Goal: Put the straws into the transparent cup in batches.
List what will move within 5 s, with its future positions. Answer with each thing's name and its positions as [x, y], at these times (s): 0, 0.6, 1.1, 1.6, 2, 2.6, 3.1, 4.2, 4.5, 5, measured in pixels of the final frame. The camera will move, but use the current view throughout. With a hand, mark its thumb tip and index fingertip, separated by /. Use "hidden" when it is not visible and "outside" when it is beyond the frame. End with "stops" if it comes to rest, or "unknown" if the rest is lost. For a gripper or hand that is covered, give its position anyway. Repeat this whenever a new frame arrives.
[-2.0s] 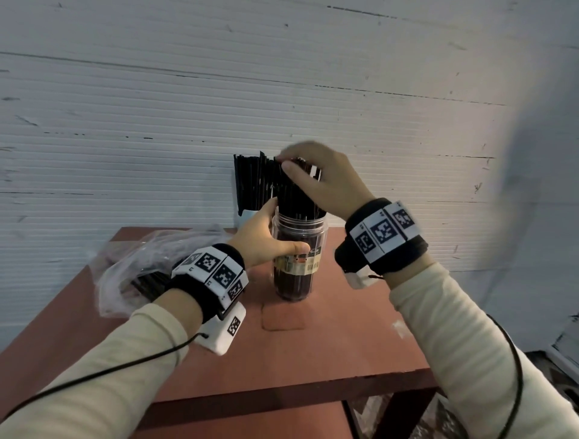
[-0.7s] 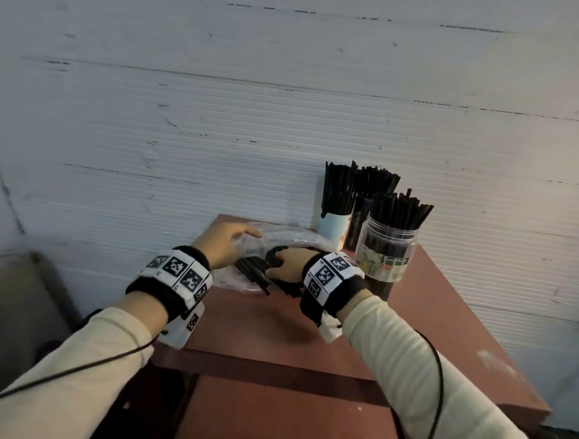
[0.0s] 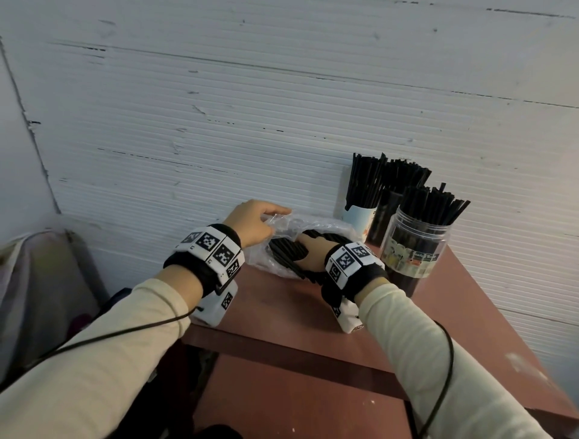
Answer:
transparent plastic cup with label: [412, 254] [412, 254] [412, 254] [412, 254] [412, 254] [412, 254] [412, 254] [423, 258] [418, 258] [418, 257]
bundle of black straws: [297, 254] [298, 260] [300, 258] [324, 259] [369, 276] [398, 256] [376, 272] [525, 165] [513, 157] [448, 186]
left hand: [268, 231]/[291, 209] [268, 234]/[286, 211] [271, 237]/[285, 213] [280, 238]/[290, 208] [352, 296]/[364, 260] [427, 270]/[415, 268] [402, 293]/[401, 286] [450, 255]/[405, 193] [438, 249]/[408, 197] [435, 249]/[409, 199]
right hand: [292, 263]/[298, 249] [288, 257]/[274, 248] [292, 273]/[277, 264] [329, 278]/[313, 266] [372, 294]/[347, 280] [418, 176]/[403, 174] [369, 225]/[373, 215] [491, 151]/[506, 157] [494, 138]/[504, 141] [425, 186]/[429, 187]

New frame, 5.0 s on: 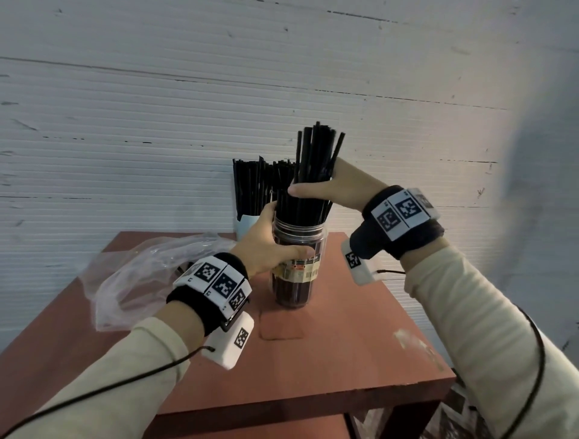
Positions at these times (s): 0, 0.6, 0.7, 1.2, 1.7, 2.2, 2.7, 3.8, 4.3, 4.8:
transparent plastic cup with label: [297, 263] [296, 267] [296, 267] [295, 269] [283, 267] stops
clear plastic bag: [149, 278] [149, 278] [149, 278] [149, 278] [149, 278] [160, 286] [159, 280] [168, 273] [176, 279] [155, 274]
bundle of black straws: [312, 186] [298, 230] hidden hidden hidden hidden hidden hidden hidden hidden
bundle of black straws: hidden hidden hidden hidden hidden [197, 275] [205, 272] [204, 265] [229, 270] [269, 262]
left hand: [314, 251]/[287, 202] [310, 250]/[285, 200] [311, 250]/[286, 201] [313, 251]/[290, 208] [278, 249]/[258, 199] [144, 281]/[167, 260] [123, 268]/[162, 243] [143, 262]/[165, 234] [162, 269]/[168, 228] [267, 275]/[263, 263]
right hand: [289, 189]/[296, 188] [291, 194]/[289, 184] [294, 187]/[293, 161] [285, 200]/[277, 170] [277, 197]/[272, 171] [193, 284]/[203, 289] [193, 275]/[215, 275] [196, 275]/[190, 272] [233, 279]/[221, 277] [250, 278]/[230, 258]

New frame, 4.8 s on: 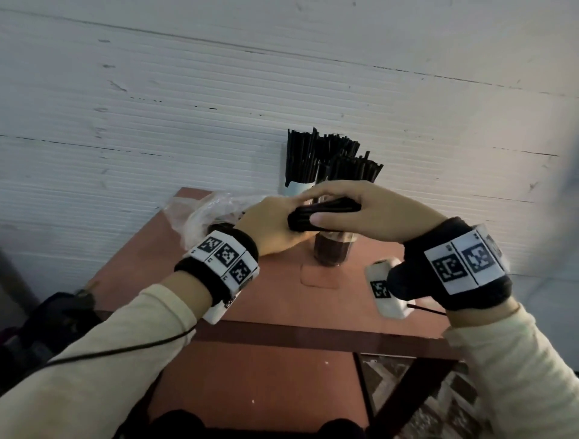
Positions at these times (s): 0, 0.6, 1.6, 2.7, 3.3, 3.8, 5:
transparent plastic cup with label: [336, 242] [336, 242] [336, 242] [341, 224] stops
bundle of black straws: [321, 215] [304, 231] [340, 211] [366, 147] [348, 171] [345, 190] hidden
left hand: [317, 227]/[314, 218] [331, 241]/[326, 240] [356, 258]/[350, 251] [355, 208]/[341, 172] [357, 205]/[342, 167] [357, 205]/[339, 168] [351, 208]/[341, 173]
right hand: [311, 219]/[295, 202] [292, 188]/[285, 171] [320, 201]/[326, 204] [347, 143]/[354, 151] [348, 120]/[342, 113] [341, 126]/[352, 80] [340, 166]/[333, 151]

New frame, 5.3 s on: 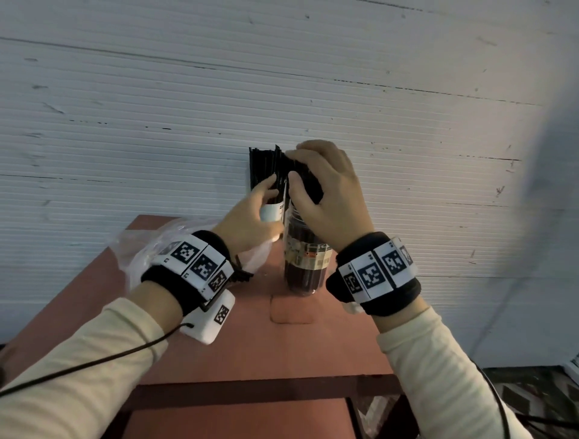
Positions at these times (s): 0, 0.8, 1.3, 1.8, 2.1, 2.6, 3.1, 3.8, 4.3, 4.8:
clear plastic bag: [167, 246] [175, 261] [178, 254] [187, 256] [192, 250] [189, 253] [183, 254] stops
bundle of black straws: [188, 265] [199, 266] [190, 260] [198, 264] [200, 267] [204, 267] [205, 257] [264, 268] stops
left hand: [290, 227]/[278, 178] [154, 273]/[181, 234] [151, 265]/[180, 220] [152, 278]/[174, 225] [169, 279]/[182, 222] [157, 273]/[176, 222] [160, 264]/[170, 218] [259, 278]/[262, 255] [306, 245]/[291, 269] [302, 277]/[288, 295]
right hand: [296, 172]/[291, 155] [206, 279]/[206, 255] [202, 273]/[203, 255] [200, 277]/[195, 259] [171, 268]/[180, 265] [187, 274]/[184, 266] [209, 263]/[199, 263] [259, 285]/[237, 280] [248, 192]/[239, 194] [241, 226]/[240, 219]

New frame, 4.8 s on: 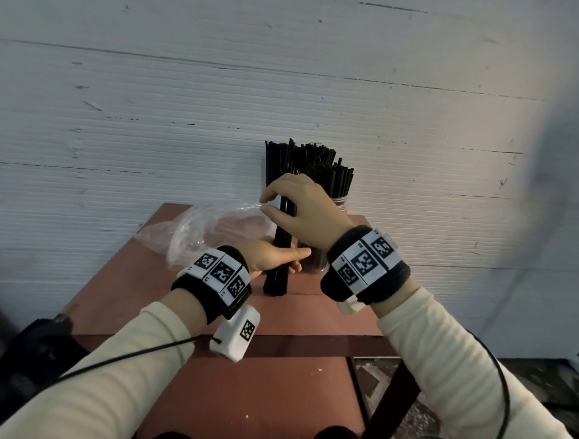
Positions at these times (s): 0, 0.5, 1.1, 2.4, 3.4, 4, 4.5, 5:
transparent plastic cup with label: [318, 244] [318, 244] [319, 234] [319, 237] [320, 237] [325, 237] [352, 191] [347, 199]
bundle of black straws: [282, 240] [302, 234] [385, 124] [335, 162] hidden hidden hidden hidden
left hand: [313, 252]/[301, 267] [328, 265]/[316, 275] [342, 209]/[307, 158] [336, 210]/[313, 183] [338, 209]/[313, 186] [330, 212]/[328, 190] [301, 162]/[266, 139] [297, 173]/[270, 156]
right hand: [263, 204]/[261, 199] [274, 240]/[283, 237] [370, 107]/[373, 119] [320, 152]/[334, 131] [327, 174]/[321, 163] [329, 208]/[338, 176] [352, 169]/[374, 155] [338, 171]/[363, 170]

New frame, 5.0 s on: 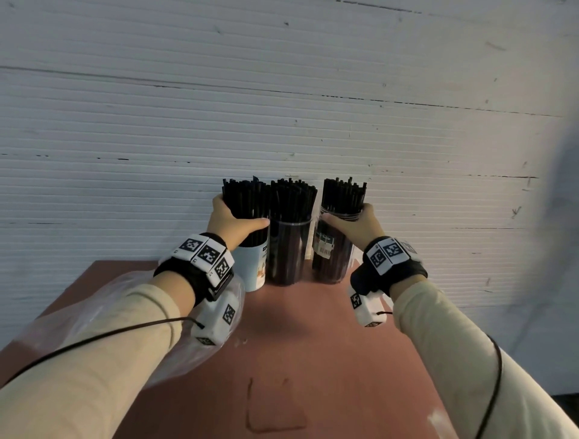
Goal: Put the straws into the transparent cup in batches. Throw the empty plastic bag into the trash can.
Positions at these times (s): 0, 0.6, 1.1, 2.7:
clear plastic bag: [127, 317] [127, 317] [161, 328] [217, 262]
left hand: [267, 220]/[232, 196] [200, 219]/[192, 204] [116, 324]/[139, 298] [172, 303]/[158, 222]
right hand: [321, 214]/[353, 208] [258, 283]/[260, 293] [181, 358]/[203, 337] [176, 283]/[189, 217]

